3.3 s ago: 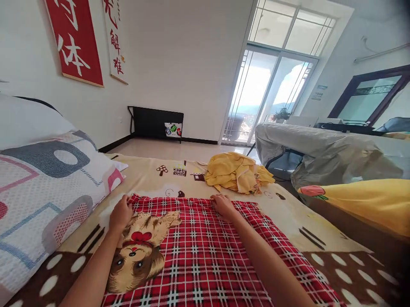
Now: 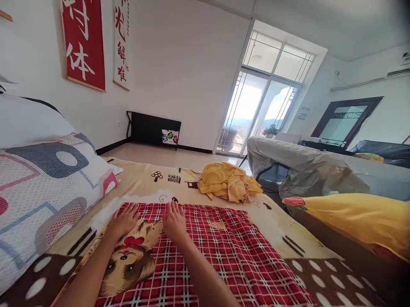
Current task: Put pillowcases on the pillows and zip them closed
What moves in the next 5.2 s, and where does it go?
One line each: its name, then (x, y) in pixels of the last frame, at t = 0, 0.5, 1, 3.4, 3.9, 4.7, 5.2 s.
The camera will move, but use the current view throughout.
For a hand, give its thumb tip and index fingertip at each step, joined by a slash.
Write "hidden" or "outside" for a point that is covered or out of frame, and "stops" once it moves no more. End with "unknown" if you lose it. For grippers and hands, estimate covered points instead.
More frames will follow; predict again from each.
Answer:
left hand: (137, 215)/(137, 206) (136, 215)/(138, 206) (114, 245)/(123, 228) (136, 214)/(133, 206) unknown
right hand: (161, 217)/(166, 204) (199, 220)/(201, 213) (127, 238)/(136, 218) (174, 219)/(174, 209) (227, 221)/(227, 212) (255, 236)/(249, 227) (243, 221)/(243, 214)

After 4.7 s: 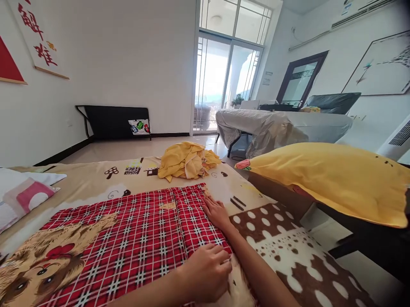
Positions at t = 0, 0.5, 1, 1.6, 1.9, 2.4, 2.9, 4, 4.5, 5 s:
red plaid pillowcase with puppy print: (131, 245) (136, 242) (127, 248) (130, 245) (130, 245) (130, 245) (130, 245) (131, 243) (136, 242) (135, 253)
left hand: (229, 284)/(228, 275) (247, 299)/(250, 294) unknown
right hand: (203, 205)/(202, 198) (197, 194)/(201, 186) (200, 188)/(201, 184) (199, 209)/(198, 200) (198, 210)/(196, 201) (184, 225)/(178, 215) (195, 214)/(194, 203) (192, 194)/(192, 188) (190, 196)/(187, 188) (196, 194)/(199, 187)

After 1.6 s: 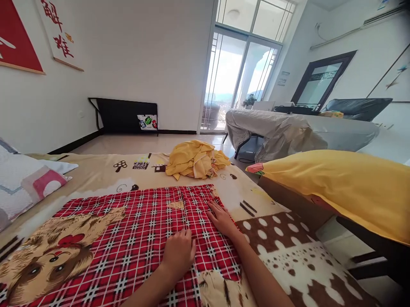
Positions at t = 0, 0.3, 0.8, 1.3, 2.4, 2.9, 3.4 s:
red plaid pillowcase with puppy print: (133, 241) (133, 241) (133, 241) (133, 241) (136, 238) (142, 237) (139, 247)
left hand: (192, 240)/(192, 236) (188, 238)/(189, 223) (188, 233)/(190, 232) (186, 199)/(180, 199) (180, 195)/(179, 198) (190, 197)/(193, 189) unknown
right hand: (207, 210)/(206, 201) (206, 212)/(204, 202) (192, 226)/(186, 214) (203, 215)/(202, 204) (200, 194)/(199, 188) (198, 196)/(195, 188) (203, 195)/(207, 188)

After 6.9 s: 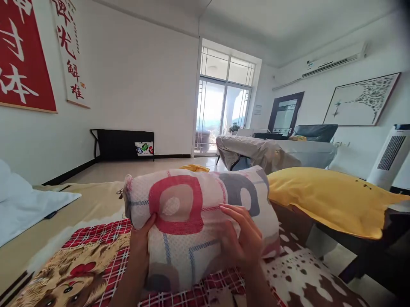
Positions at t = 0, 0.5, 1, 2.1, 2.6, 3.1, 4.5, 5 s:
white pillow with pink and grey pattern: (202, 223) (221, 237) (219, 236) (224, 229) (227, 227) (222, 222) (222, 221) (220, 224)
left hand: (163, 215)/(155, 207) (170, 265)/(178, 251) (152, 272)/(160, 239) (153, 246)/(154, 249) (152, 248)/(153, 249) (149, 242)/(152, 242) (168, 231)/(164, 225) (166, 241)/(165, 222)
right hand: (226, 222)/(222, 206) (217, 236)/(223, 197) (182, 235)/(186, 207) (180, 249)/(167, 244) (176, 263)/(164, 244) (180, 236)/(169, 225) (177, 226)/(175, 225) (180, 229)/(174, 229)

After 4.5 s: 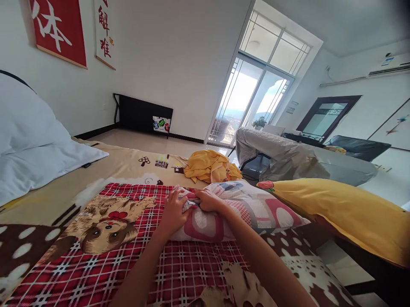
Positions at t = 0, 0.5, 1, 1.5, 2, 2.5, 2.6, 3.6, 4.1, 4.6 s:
red plaid pillowcase with puppy print: (146, 237) (146, 237) (146, 237) (146, 237) (146, 237) (146, 237) (146, 237) (146, 237) (146, 237) (157, 235)
white pillow with pink and grey pattern: (237, 210) (234, 212) (234, 213) (232, 213) (228, 208) (231, 213) (230, 213) (262, 224) (274, 230) (284, 217)
left hand: (193, 206)/(189, 199) (190, 214)/(189, 197) (185, 212)/(190, 207) (186, 214)/(190, 215) (185, 219)/(184, 220) (188, 217)/(189, 217) (188, 218)/(190, 216) (204, 213)/(207, 193) (210, 246)/(211, 242) (210, 226)/(203, 222)
right hand: (199, 203)/(196, 202) (202, 207)/(195, 205) (204, 211)/(193, 195) (211, 229)/(203, 192) (205, 220)/(193, 197) (205, 219)/(204, 206) (205, 223)/(204, 207) (247, 213)/(247, 212) (240, 207)/(245, 208) (262, 199)/(262, 198)

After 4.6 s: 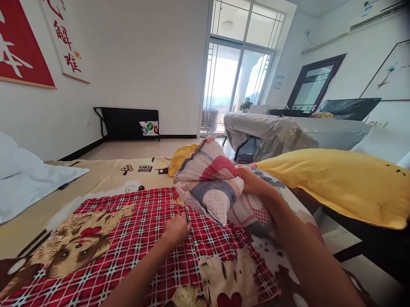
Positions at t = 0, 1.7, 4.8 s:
red plaid pillowcase with puppy print: (138, 243) (126, 245) (121, 247)
white pillow with pink and grey pattern: (250, 200) (238, 214) (233, 215)
left hand: (189, 223)/(184, 220) (162, 216)/(159, 221) (188, 223)/(190, 226)
right hand: (228, 186)/(229, 185) (206, 207)/(207, 206) (204, 231)/(197, 230)

